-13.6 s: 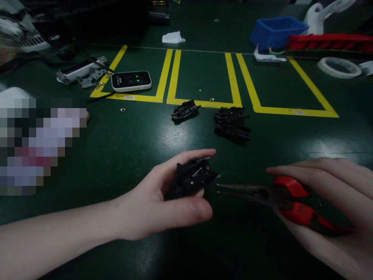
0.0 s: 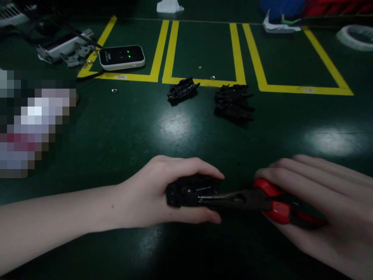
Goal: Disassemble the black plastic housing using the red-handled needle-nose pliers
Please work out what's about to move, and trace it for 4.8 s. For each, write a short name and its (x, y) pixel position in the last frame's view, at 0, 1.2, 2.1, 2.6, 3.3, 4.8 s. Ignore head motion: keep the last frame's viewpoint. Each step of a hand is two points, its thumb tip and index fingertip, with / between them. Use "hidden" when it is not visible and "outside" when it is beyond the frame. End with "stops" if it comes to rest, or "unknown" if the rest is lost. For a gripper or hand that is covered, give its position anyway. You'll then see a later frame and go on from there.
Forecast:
black plastic housing: (191, 191) (192, 188) (193, 187) (194, 180) (193, 179) (209, 190)
red-handled needle-nose pliers: (263, 201) (256, 197) (259, 191) (268, 183) (261, 180) (296, 191)
left hand: (216, 218)/(226, 184) (223, 233)/(225, 182) (225, 228)/(227, 182) (219, 207)/(227, 165) (216, 212)/(232, 155) (223, 255)/(209, 156)
right hand: (268, 197)/(254, 188) (258, 194)/(250, 187) (264, 190)/(254, 178) (267, 184)/(261, 172) (259, 187)/(249, 174) (284, 198)/(290, 171)

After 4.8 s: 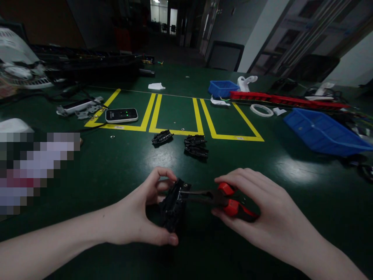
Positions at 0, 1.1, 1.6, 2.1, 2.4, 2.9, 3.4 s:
red-handled needle-nose pliers: (221, 200) (223, 204) (223, 205) (224, 208) stops
left hand: (180, 247)/(175, 182) (177, 225)/(182, 179) (177, 229)/(185, 175) (178, 232)/(184, 179) (180, 238)/(184, 181) (177, 233)/(185, 183) (181, 237)/(185, 182)
right hand: (218, 206)/(216, 187) (228, 202)/(220, 188) (228, 204)/(219, 187) (232, 206)/(218, 191) (233, 208)/(219, 191) (236, 209)/(221, 192) (235, 205)/(219, 192)

